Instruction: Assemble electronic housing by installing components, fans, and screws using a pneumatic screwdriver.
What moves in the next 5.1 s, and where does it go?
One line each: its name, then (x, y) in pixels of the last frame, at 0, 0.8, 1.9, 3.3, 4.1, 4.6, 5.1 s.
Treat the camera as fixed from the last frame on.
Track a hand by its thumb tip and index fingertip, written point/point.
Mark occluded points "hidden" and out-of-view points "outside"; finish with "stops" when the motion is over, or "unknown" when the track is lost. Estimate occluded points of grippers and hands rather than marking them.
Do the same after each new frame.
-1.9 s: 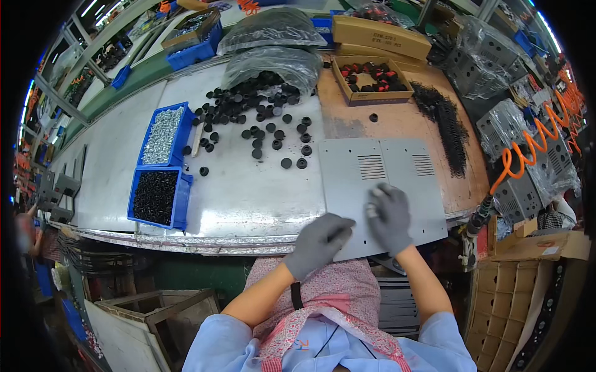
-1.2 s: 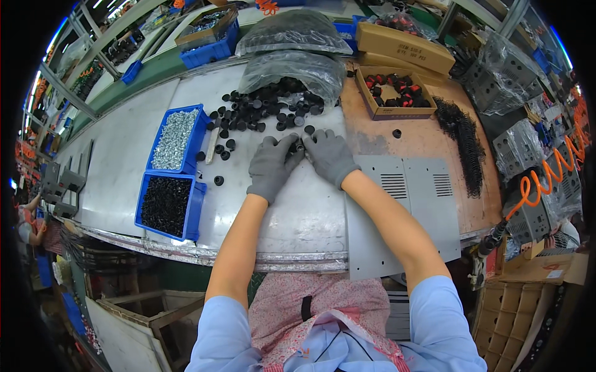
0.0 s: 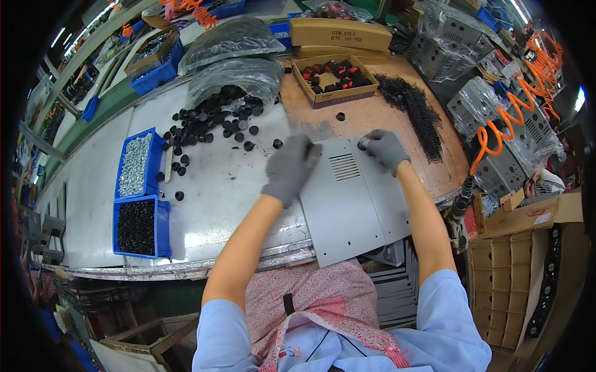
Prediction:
pneumatic screwdriver: (459, 210) (459, 210) (459, 210) (459, 210) (459, 210) (461, 206) (487, 209)
left hand: (318, 148)/(308, 147) (286, 144)/(300, 142) (360, 214)/(366, 190) (226, 181)/(217, 164) (136, 157)/(136, 165) (125, 162)/(132, 158) (127, 159)/(131, 155)
right hand: (364, 142)/(366, 142) (382, 140)/(397, 136) (400, 188)/(397, 186) (367, 153)/(346, 164) (480, 207)/(482, 204) (475, 184)/(471, 179) (485, 189)/(491, 177)

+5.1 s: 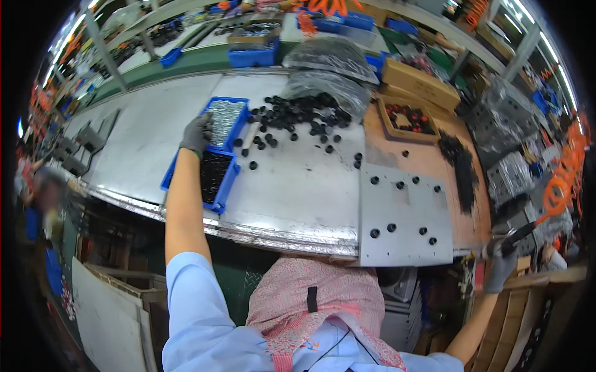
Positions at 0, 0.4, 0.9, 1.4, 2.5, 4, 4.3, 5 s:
pneumatic screwdriver: (500, 247) (515, 235) (467, 246) (466, 254) (468, 237) (418, 153) (470, 202) (489, 243)
handful of silver screws: (207, 128) (259, 164) (372, 240) (370, 244) hidden hidden (352, 195) (380, 234)
black rubber foot: (374, 180) (374, 180) (374, 180) (374, 180) (374, 180) (363, 173) (368, 171) (368, 171)
left hand: (207, 114)/(211, 113) (291, 145)/(300, 144) (370, 229)/(377, 239) (374, 226)/(378, 245) (382, 212)/(381, 210) (366, 173)/(361, 167) (347, 178)/(361, 180) (380, 215)/(388, 227)
right hand: (499, 245)/(507, 236) (540, 259)/(535, 243) (451, 258)/(454, 229) (448, 283)/(465, 242) (458, 261)/(478, 236) (394, 147)/(404, 139) (450, 207)/(458, 188) (464, 249)/(476, 223)

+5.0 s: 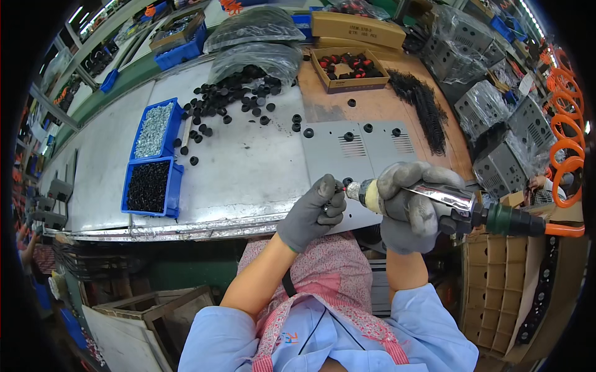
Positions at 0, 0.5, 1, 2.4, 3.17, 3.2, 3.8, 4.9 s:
pneumatic screwdriver: (442, 205) (446, 202) (442, 140) (456, 178) (458, 212) (457, 211) (457, 208) (434, 119)
handful of silver screws: (330, 199) hidden hidden (345, 162) (345, 198) (344, 198) hidden hidden
left hand: (324, 178)/(338, 189) (343, 177)/(346, 190) (354, 139)/(349, 132) (336, 144)/(352, 146) (348, 176)/(354, 183) (349, 176)/(355, 183) (350, 170)/(358, 183) (368, 135)/(364, 129)
right hand: (420, 207)/(434, 169) (427, 209)/(437, 173) (420, 124)/(428, 106) (438, 168)/(445, 143) (438, 216)/(453, 177) (437, 217)/(453, 178) (434, 217)/(452, 177) (410, 103)/(418, 94)

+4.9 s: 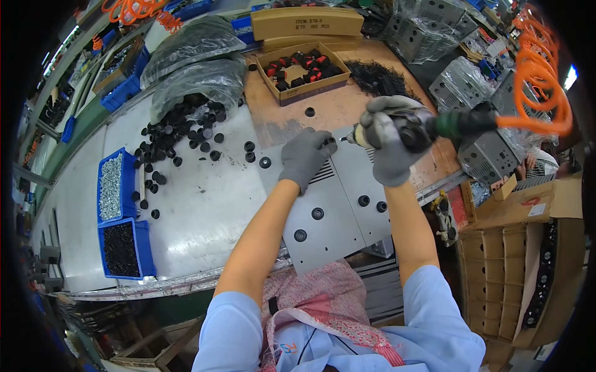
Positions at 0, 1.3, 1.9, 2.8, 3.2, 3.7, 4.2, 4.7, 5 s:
pneumatic screwdriver: (410, 130) (444, 193) (447, 286) (481, 272) (488, 197) (420, 111) (413, 98) (479, 231) (482, 281)
handful of silver screws: hidden (305, 148) (313, 249) (329, 216) hidden hidden hidden (355, 142) (358, 219)
black rubber foot: (367, 140) (367, 140) (367, 140) (367, 140) (368, 132) (375, 130) stops
left hand: (333, 147)/(329, 139) (297, 124)/(308, 127) (310, 222)/(323, 224) (335, 184)/(352, 190) (369, 138)/(360, 131) (374, 136)/(368, 133) (375, 134)/(370, 131) (345, 120)/(360, 125) (352, 202)/(368, 199)
right hand: (377, 113)/(386, 99) (420, 184)/(431, 158) (427, 294)/(449, 245) (467, 274)/(490, 242) (467, 180)/(485, 156) (402, 100)/(404, 94) (394, 92)/(398, 85) (466, 227)/(478, 197) (475, 285)/(496, 257)

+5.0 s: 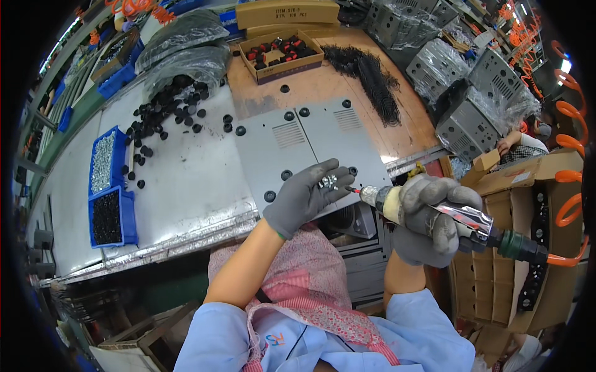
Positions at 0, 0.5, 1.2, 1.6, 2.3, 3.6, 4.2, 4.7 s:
pneumatic screwdriver: (452, 221) (448, 262) (449, 261) (463, 249) (450, 198) (453, 253) (431, 274) (435, 276)
handful of silver screws: (328, 182) (326, 223) hidden hidden hidden (330, 206) (323, 236) (322, 226)
black rubber foot: (352, 171) (352, 171) (352, 171) (352, 171) (386, 180) (384, 185) stops
left hand: (320, 165)/(337, 164) (331, 194)/(351, 204) (337, 199)/(350, 218) (353, 189)/(347, 181) (386, 187)/(385, 177) (321, 186)/(340, 185) (324, 208)/(340, 220) (329, 197)/(340, 212)
right hand: (445, 228)/(464, 191) (431, 269)/(458, 233) (444, 290)/(454, 238) (466, 264)/(477, 222) (436, 178)/(446, 167) (443, 257)/(458, 225) (419, 300)/(434, 247) (423, 290)/(448, 248)

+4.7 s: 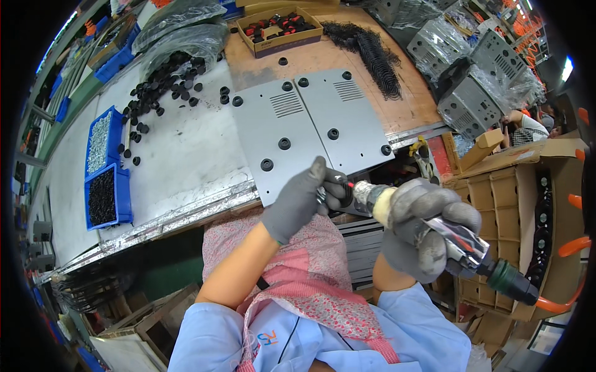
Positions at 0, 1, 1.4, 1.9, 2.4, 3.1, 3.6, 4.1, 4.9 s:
pneumatic screwdriver: (447, 238) (420, 164) (410, 153) (458, 220) (445, 236) (435, 239) (439, 222) (406, 178) (406, 184)
handful of silver screws: (321, 194) hidden hidden (316, 162) (312, 202) hidden hidden hidden hidden
black rubber foot: (333, 134) (343, 168) (342, 167) (343, 165) (343, 165) (343, 165) (343, 165) (343, 165) hidden
black rubber foot: (284, 143) (284, 143) (284, 143) (284, 143) (284, 143) (284, 143) (294, 142) (328, 172) hidden
left hand: (328, 164)/(340, 181) (344, 174)/(342, 164) (344, 173)/(339, 166) (303, 135)/(329, 140) (319, 177)/(330, 178) (321, 179)/(335, 183) (299, 151)/(292, 145) (329, 181)/(325, 170) (312, 164)/(310, 149)
right hand: (434, 255)/(459, 207) (386, 152)/(399, 133) (369, 145)/(386, 127) (442, 230)/(470, 188) (428, 251)/(455, 199) (417, 273)/(436, 206) (424, 235)/(448, 185) (368, 166)/(389, 143) (351, 177)/(371, 148)

